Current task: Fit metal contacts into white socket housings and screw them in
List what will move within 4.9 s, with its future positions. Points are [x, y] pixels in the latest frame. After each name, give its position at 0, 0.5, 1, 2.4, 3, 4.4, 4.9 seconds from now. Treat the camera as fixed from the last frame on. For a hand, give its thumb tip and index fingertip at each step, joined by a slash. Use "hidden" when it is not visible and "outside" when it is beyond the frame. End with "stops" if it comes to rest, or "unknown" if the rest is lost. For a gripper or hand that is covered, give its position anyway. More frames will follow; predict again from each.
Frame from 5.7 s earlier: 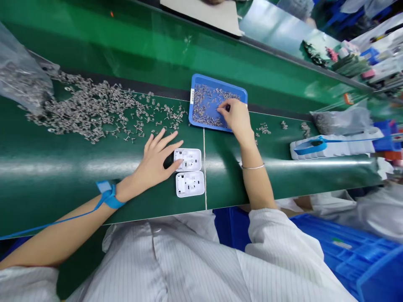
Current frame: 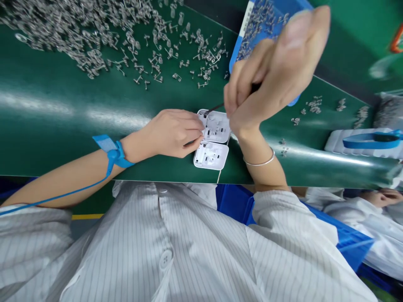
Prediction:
black screwdriver: hidden hidden hidden [236, 149] [229, 141] [263, 173] [246, 165]
left hand: [204, 137]/[204, 137] [203, 137]/[201, 139] [211, 147]/[225, 126] [208, 149]/[225, 137] [210, 150]/[226, 132] [213, 164]/[232, 133] [212, 163]/[229, 133]

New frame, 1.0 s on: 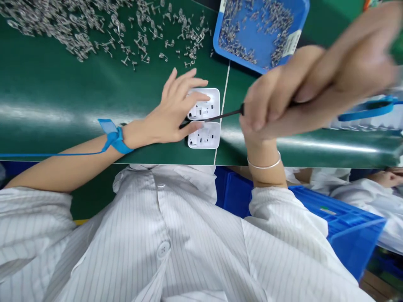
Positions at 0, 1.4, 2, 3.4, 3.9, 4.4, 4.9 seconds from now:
black screwdriver: hidden [225, 116] [217, 108] [258, 147] [239, 137] [213, 123] [216, 117]
left hand: [203, 124]/[214, 101] [201, 129]/[217, 116] [203, 130]/[218, 111] [207, 142]/[223, 110] [207, 142]/[221, 112] [206, 138]/[217, 116] [206, 137]/[218, 117]

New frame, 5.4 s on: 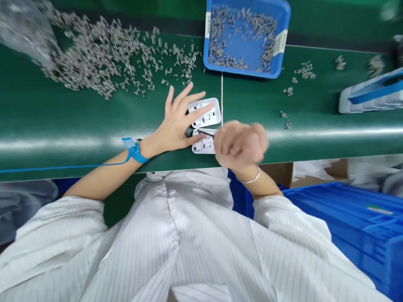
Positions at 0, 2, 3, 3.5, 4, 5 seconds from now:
black screwdriver: [210, 135] [383, 97] [389, 98] [394, 100] [351, 105] [253, 117]
white socket housing: hidden hidden hidden [393, 83] [326, 95] [201, 118]
white socket housing: hidden hidden hidden [381, 90] [320, 108] [205, 143]
right hand: [244, 134]/[231, 149] [369, 88]/[393, 83] [374, 87]/[390, 83] [382, 88]/[394, 86] unknown

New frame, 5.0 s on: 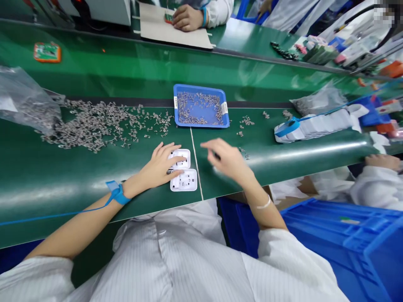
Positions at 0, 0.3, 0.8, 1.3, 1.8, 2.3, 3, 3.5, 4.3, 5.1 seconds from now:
black screwdriver: [217, 155] [214, 108] [194, 160] [193, 157] [183, 153] [208, 127] [212, 116] [198, 163] [192, 176] [221, 118]
small metal contact: hidden hidden hidden hidden hidden hidden [199, 115] [181, 157] [180, 173] hidden
left hand: [182, 172]/[185, 161] [184, 172]/[186, 158] [174, 154]/[175, 154] [174, 155]/[175, 156] [174, 160]/[178, 147] [174, 161]/[177, 146] [173, 158]/[177, 145] [178, 161]/[181, 157] [183, 183]/[189, 162] [182, 179]/[187, 162]
right hand: [209, 151]/[199, 145] [208, 108]/[206, 106] [182, 152]/[175, 153] [178, 157]/[178, 158] [177, 154]/[177, 155] [198, 127]/[193, 125] [201, 119]/[198, 117] [183, 160]/[181, 157] [182, 175]/[182, 175] [213, 118]/[210, 115]

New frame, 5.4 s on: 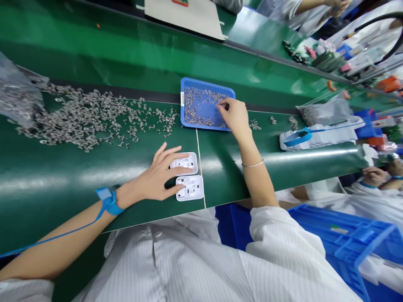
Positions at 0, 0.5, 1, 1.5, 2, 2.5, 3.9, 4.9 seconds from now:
black screwdriver: [227, 107] [229, 107] [216, 146] [198, 161] [216, 120] [223, 130] [210, 170] [179, 148]
small metal contact: hidden hidden [199, 140] [179, 154] hidden hidden hidden hidden
left hand: [183, 183]/[192, 173] [180, 178]/[192, 173] [177, 159]/[180, 145] [180, 160]/[181, 149] [181, 159]/[180, 153] [176, 154]/[171, 150] [188, 186]/[189, 164] [183, 169]/[181, 158]
right hand: [220, 107]/[218, 106] [223, 107]/[222, 107] [202, 141]/[199, 138] [182, 156]/[180, 155] [204, 119]/[204, 118] [206, 125]/[206, 121] [191, 164]/[191, 163] [210, 109]/[199, 134]

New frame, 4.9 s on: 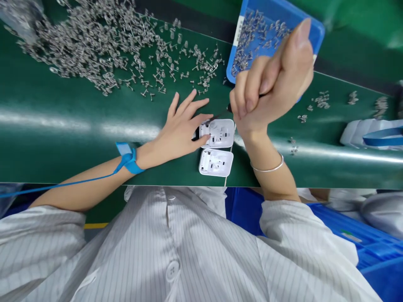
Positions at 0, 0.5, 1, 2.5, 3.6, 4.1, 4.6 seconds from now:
black screwdriver: [228, 109] [225, 112] hidden hidden hidden [333, 173] hidden
white socket housing: [217, 133] [216, 135] [217, 133] [157, 107] outside hidden hidden
white socket housing: [216, 163] [216, 163] [216, 163] [159, 149] outside hidden hidden
left hand: [212, 140]/[212, 126] [214, 139]/[213, 125] [213, 140]/[222, 113] [154, 129]/[156, 128] [27, 36]/outside [211, 185]/[234, 168] [213, 181]/[237, 167]
right hand: [362, 13]/[267, 90] [294, 53]/[236, 96] unknown

